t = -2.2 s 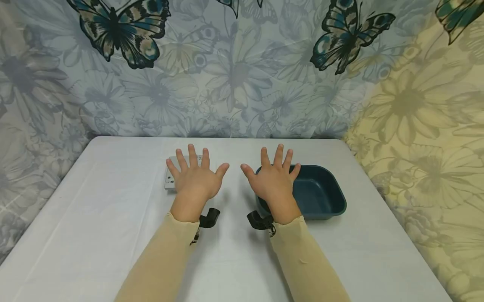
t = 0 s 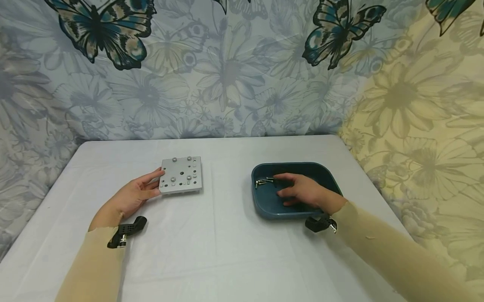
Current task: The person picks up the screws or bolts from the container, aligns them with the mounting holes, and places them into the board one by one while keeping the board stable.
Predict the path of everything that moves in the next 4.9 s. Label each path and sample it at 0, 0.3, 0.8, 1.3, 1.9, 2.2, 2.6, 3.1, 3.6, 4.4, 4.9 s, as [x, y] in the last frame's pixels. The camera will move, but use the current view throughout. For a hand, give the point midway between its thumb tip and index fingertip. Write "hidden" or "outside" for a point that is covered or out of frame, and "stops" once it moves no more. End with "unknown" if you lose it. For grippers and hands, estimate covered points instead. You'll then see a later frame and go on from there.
small silver screw: hidden hidden hidden hidden [275, 190] [282, 188] [284, 176] [258, 164] [210, 167] [197, 175] [196, 178]
right hand: [283, 187] [282, 186] [282, 190] [280, 194] [283, 194] [288, 189] [291, 176] [265, 161] [216, 164] [202, 174] [201, 180]

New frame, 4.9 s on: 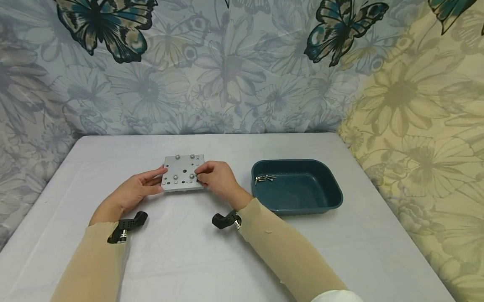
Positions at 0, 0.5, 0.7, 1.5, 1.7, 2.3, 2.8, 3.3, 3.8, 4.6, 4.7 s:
right hand: [202, 176] [201, 177] [201, 177] [213, 161] [252, 141] [272, 168] [263, 183] [264, 187] [265, 190] [266, 183] [267, 180]

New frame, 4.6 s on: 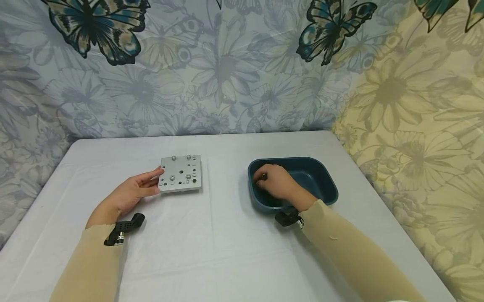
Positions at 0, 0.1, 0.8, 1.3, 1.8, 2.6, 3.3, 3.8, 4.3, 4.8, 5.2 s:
small silver screw: [256, 181] [258, 177] [264, 171] [256, 162] [227, 154] [181, 166] [181, 169] stops
right hand: [262, 182] [263, 179] [269, 172] [263, 160] [234, 148] [186, 164] [185, 167] [186, 169] [198, 140] [264, 129] [275, 163]

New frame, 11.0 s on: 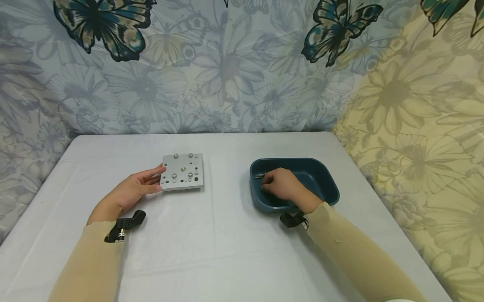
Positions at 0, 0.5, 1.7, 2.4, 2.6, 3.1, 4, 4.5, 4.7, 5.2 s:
small silver screw: [263, 184] [269, 176] [202, 159] [195, 163] [195, 163] [196, 166] stops
right hand: [268, 187] [275, 173] [208, 156] [199, 162] [199, 163] [200, 164] [280, 157] [265, 180] [265, 182] [269, 184]

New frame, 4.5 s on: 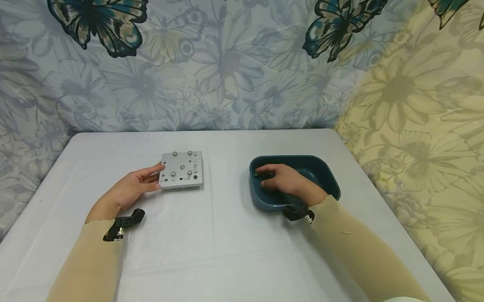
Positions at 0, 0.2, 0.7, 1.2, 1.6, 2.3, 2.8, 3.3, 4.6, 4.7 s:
small silver screw: hidden hidden hidden [267, 180] [270, 171] [273, 175] [259, 158] [211, 156] [181, 174] [181, 174]
right hand: [265, 178] [265, 180] [269, 182] [273, 182] [278, 172] [279, 175] [265, 157] [218, 152] [187, 174] [187, 174]

